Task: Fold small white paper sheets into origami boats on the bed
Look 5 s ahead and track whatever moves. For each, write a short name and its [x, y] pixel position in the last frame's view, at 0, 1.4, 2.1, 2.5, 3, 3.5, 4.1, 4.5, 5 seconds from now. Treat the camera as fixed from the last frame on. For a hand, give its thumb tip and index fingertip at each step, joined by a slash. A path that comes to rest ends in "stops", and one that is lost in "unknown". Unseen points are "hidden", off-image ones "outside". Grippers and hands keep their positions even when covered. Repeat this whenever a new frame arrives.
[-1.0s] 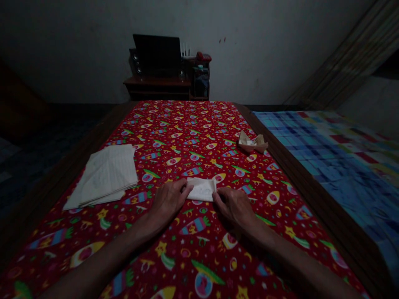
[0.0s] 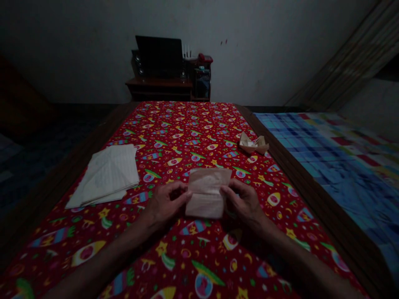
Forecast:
small white paper sheet: [207, 193] [191, 192] [190, 191] [189, 191] [191, 191] [191, 195] [187, 197] [193, 193] [193, 193]
left hand: [190, 193]/[188, 196] [199, 217]/[207, 198] [201, 217]/[207, 199] [201, 217]/[207, 199] [196, 223]/[207, 207] [182, 238]/[199, 224] [183, 238]/[198, 225] [183, 222]/[193, 199] [182, 221]/[192, 197]
right hand: [222, 187]/[222, 194] [208, 179]/[208, 181] [205, 180]/[206, 183] [205, 179]/[205, 179] [211, 211]/[204, 190] [208, 222]/[200, 199] [194, 183]/[191, 170] [207, 222]/[193, 207] [196, 223]/[188, 209]

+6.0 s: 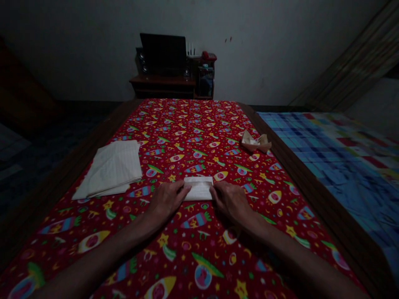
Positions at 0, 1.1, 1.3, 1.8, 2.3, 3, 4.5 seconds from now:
left hand: [189, 186]/[183, 196] [204, 206]/[212, 190] [205, 205]/[212, 190] [204, 205]/[213, 191] [201, 208]/[208, 195] [196, 213]/[202, 196] [194, 195]/[195, 195]
right hand: [213, 189]/[215, 194] [212, 184]/[215, 188] [213, 185]/[214, 188] [213, 183]/[215, 186] [211, 219]/[206, 194] [207, 217]/[203, 197] [210, 207]/[208, 207]

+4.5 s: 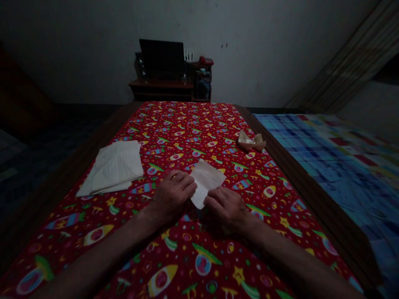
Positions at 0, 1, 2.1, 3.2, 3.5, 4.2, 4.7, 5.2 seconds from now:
small white paper sheet: [204, 182] [203, 184] [203, 184] [201, 184] [200, 185] [202, 187] [210, 197] [206, 192]
left hand: [193, 189]/[194, 190] [192, 194]/[187, 198] [191, 195]/[196, 188] [187, 212]/[208, 200] [170, 212]/[189, 200] [190, 206]/[196, 199] [192, 204]/[204, 198] [186, 211]/[204, 200]
right hand: [209, 200]/[207, 201] [210, 196]/[212, 198] [211, 205]/[208, 202] [211, 204]/[213, 205] [211, 203]/[213, 205] [214, 181]/[214, 177] [222, 228]/[218, 220] [219, 219]/[207, 210]

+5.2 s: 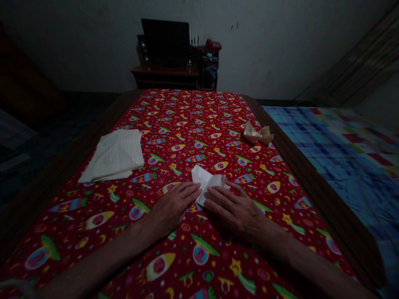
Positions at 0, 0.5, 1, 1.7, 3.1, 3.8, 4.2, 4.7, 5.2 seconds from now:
left hand: [186, 202]/[204, 192] [186, 204]/[204, 195] [187, 207]/[205, 197] [184, 210]/[207, 199] [203, 200]/[205, 201] [204, 194]/[211, 171] [205, 192]/[213, 162] [206, 187]/[208, 169] [199, 175]/[199, 177]
right hand: [219, 212]/[207, 203] [211, 193]/[214, 197] [211, 189]/[217, 193] [212, 189]/[212, 188] [222, 198]/[223, 197] [224, 190]/[225, 188] [223, 177]/[222, 180] [215, 180]/[217, 177] [218, 182]/[217, 185]

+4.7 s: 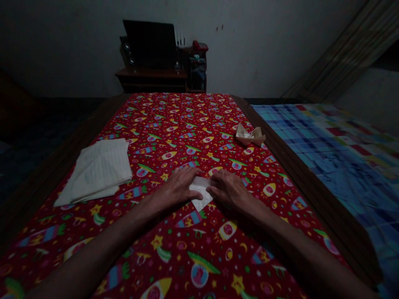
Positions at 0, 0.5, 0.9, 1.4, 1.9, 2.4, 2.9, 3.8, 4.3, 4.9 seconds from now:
small white paper sheet: [201, 192] [200, 191] [200, 191] [201, 187] [201, 191] [201, 190] [202, 186] stops
left hand: [201, 196]/[202, 176] [193, 183]/[193, 186] [186, 194]/[193, 190] [203, 217]/[212, 196] [182, 203]/[189, 189] [192, 189]/[193, 176] [189, 178]/[187, 179] [185, 190]/[184, 197] [184, 186]/[181, 192] [198, 206]/[212, 191]
right hand: [210, 187]/[212, 184] [213, 190]/[212, 193] [216, 202]/[210, 197] [217, 208]/[208, 199] [225, 208]/[217, 200] [213, 192]/[217, 178] [219, 181]/[219, 183] [219, 190]/[218, 194] [217, 185]/[221, 190] [216, 185]/[221, 190]

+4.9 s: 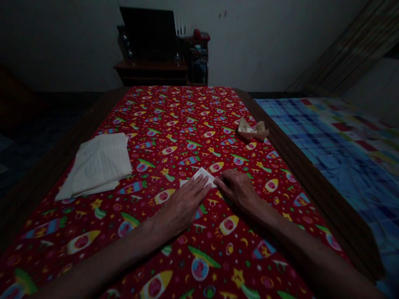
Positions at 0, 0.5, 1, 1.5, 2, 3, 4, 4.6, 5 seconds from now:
small white paper sheet: [201, 179] [201, 178] [202, 179] [197, 180] [195, 178] [192, 175] [196, 176] [195, 182] [197, 181]
left hand: [198, 201]/[213, 186] [207, 208]/[212, 189] [188, 207]/[196, 189] [177, 197]/[184, 187] [177, 187]/[185, 176] unknown
right hand: [217, 180]/[222, 186] [220, 189]/[214, 183] [219, 210]/[214, 186] [208, 192]/[207, 188] [204, 189]/[202, 188] [203, 179]/[200, 174] [206, 174]/[198, 167] [207, 184]/[204, 180] [205, 187]/[203, 187]

